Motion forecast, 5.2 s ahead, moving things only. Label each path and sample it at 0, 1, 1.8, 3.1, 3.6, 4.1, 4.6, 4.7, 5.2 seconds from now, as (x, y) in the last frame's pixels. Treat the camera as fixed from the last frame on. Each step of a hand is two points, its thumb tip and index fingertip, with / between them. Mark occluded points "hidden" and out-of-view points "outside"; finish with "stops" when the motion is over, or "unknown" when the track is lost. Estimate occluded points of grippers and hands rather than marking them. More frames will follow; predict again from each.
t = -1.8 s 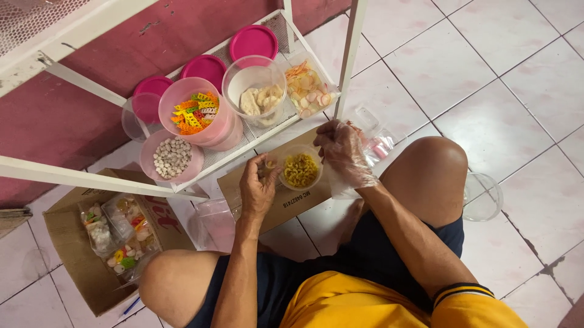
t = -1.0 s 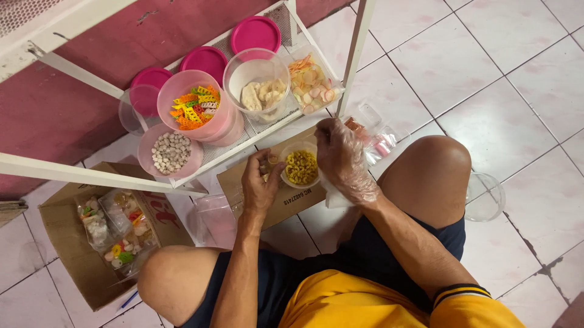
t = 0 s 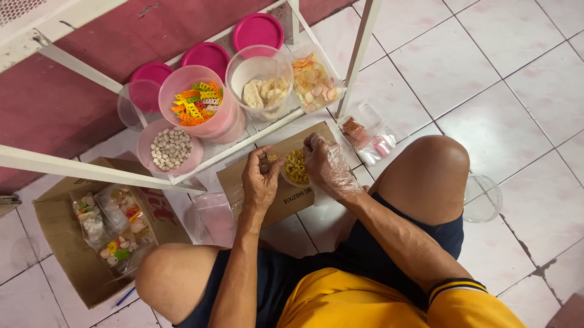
small clear plastic bag of yellow macaroni: (271, 158) (272, 157) (275, 160) (287, 159) (289, 151) (292, 152) (294, 151) (296, 150) (292, 156)
left hand: (281, 159)/(268, 148) (282, 159)/(269, 148) (288, 163)/(272, 149) (301, 154)/(286, 136) (292, 151)/(286, 137) (293, 150)/(289, 143) (278, 144)/(289, 133) (286, 145)/(293, 134) (279, 141)/(288, 143)
right hand: (301, 147)/(303, 147) (307, 149)/(305, 147) (321, 132)/(318, 126) (290, 161)/(294, 149) (298, 141)/(298, 143) (296, 146)/(300, 146) (303, 141)/(308, 141) (302, 141)/(305, 142) (302, 146)/(302, 136)

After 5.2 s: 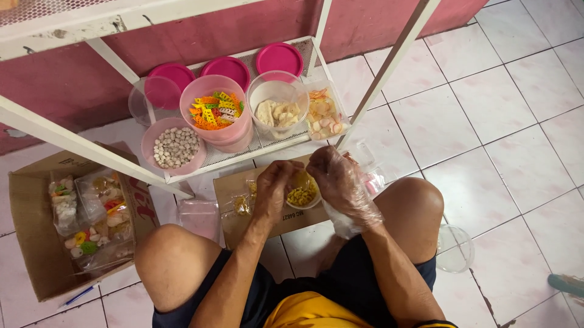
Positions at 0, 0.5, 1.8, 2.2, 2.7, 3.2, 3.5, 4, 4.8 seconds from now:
left hand: (290, 160)/(297, 164) (307, 175)/(307, 166) (297, 167)/(298, 167) (293, 166)/(296, 169) (293, 166)/(296, 167) (294, 168)/(288, 158) (296, 171)/(289, 157) (292, 169)/(281, 156) (293, 170)/(280, 158)
right hand: (310, 169)/(313, 160) (316, 163)/(318, 153) (303, 162)/(308, 154) (294, 169)/(302, 156) (296, 178)/(299, 165) (300, 171)/(300, 164) (302, 168)/(307, 158) stops

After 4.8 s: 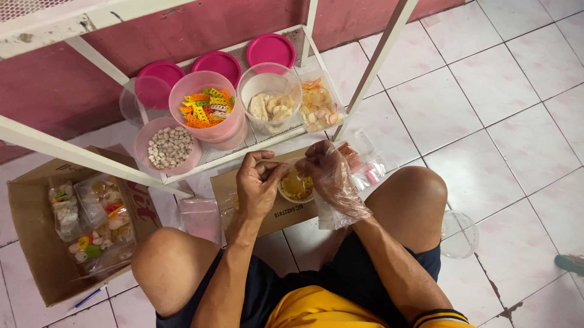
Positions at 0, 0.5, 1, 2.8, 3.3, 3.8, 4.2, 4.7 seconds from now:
small clear plastic bag of yellow macaroni: (292, 179) (275, 191) (239, 193) (294, 182) stops
small empty clear plastic bag: hidden hidden hidden hidden hidden hidden (377, 177) (399, 174)
left hand: (288, 165)/(274, 154) (272, 178)/(262, 164) (230, 183)/(223, 175) unknown
right hand: (296, 164)/(302, 155) (287, 173)/(293, 165) (303, 165)/(310, 154) (370, 167)/(378, 163) (367, 172)/(368, 170) (379, 178)/(380, 183) (381, 182)/(382, 178) (405, 171)/(407, 169)

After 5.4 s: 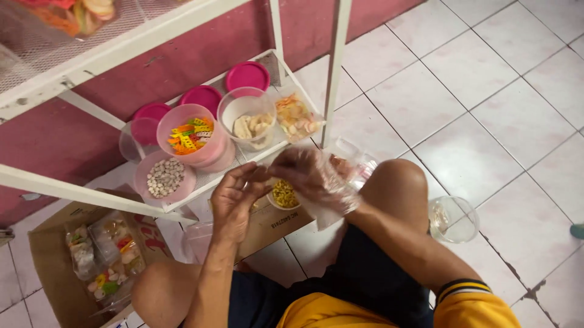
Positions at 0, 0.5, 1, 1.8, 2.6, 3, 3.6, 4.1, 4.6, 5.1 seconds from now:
small empty clear plastic bag: (269, 175) (261, 188) (265, 188) (256, 188) (256, 186) (254, 187) (253, 191) (254, 191) (246, 201) (254, 205)
left hand: (262, 184)/(257, 167) (255, 182)/(258, 184) (262, 185)/(263, 186) (248, 179)/(254, 186) (260, 184)/(250, 178) (252, 185)/(249, 178) (251, 188)/(251, 186) (270, 195)/(253, 172) (268, 202)/(258, 183) (273, 206)/(266, 191)
right hand: (267, 164)/(270, 168) (266, 186)/(265, 177) (265, 184)/(270, 176) (262, 180)/(266, 171) (263, 187)/(264, 178) (259, 186)/(263, 177) (258, 181)/(265, 179) (257, 188)/(253, 187) (247, 207)/(254, 204) (260, 205)/(263, 204)

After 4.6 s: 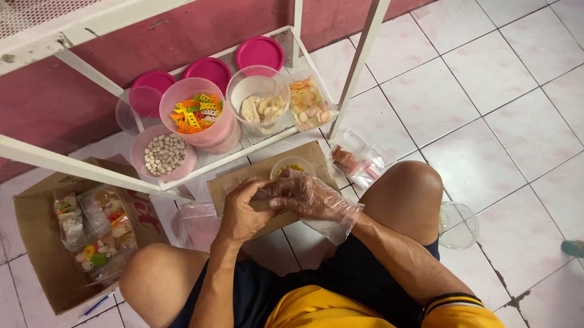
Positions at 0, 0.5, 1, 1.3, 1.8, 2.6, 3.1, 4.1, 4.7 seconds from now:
small empty clear plastic bag: (263, 198) (269, 203) (283, 207) (288, 204) (280, 197) (278, 191) (266, 190) (275, 193) (276, 193)
left hand: (284, 203)/(277, 182) (289, 208)/(283, 191) (290, 196)/(287, 194) (290, 192)/(286, 188) (277, 185)/(280, 185) (285, 194)/(280, 179) (280, 194)/(271, 175) (283, 194)/(281, 188) (282, 197)/(283, 186)
right hand: (264, 205)/(270, 202) (276, 204)/(278, 204) (287, 207)/(291, 201) (290, 208)/(292, 201) (284, 199)/(281, 199) (274, 189)/(279, 192) (264, 210)/(260, 188) (270, 207)/(266, 204) (279, 196)/(270, 168)

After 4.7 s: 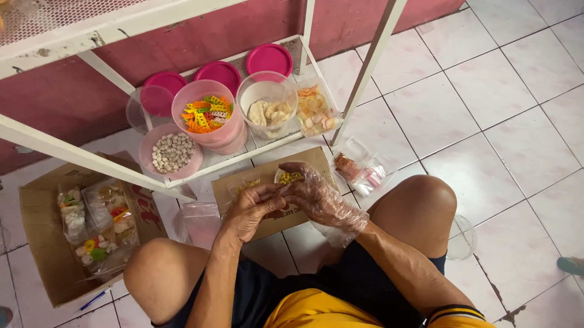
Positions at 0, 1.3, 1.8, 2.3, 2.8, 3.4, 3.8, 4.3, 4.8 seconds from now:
left hand: (287, 198)/(288, 188) (283, 201)/(291, 205) (294, 201)/(285, 176) (299, 203)/(293, 183) (293, 201)/(296, 181) (300, 203)/(291, 182) (295, 199)/(287, 183) (289, 194)/(278, 177) (292, 198)/(284, 183)
right hand: (285, 197)/(277, 170) (286, 210)/(278, 204) (288, 189)/(291, 179) (283, 192)/(288, 187) (282, 201)/(290, 193) (290, 187)/(286, 191) (293, 188)/(286, 183) (308, 182)/(310, 181) (321, 171)/(315, 174)

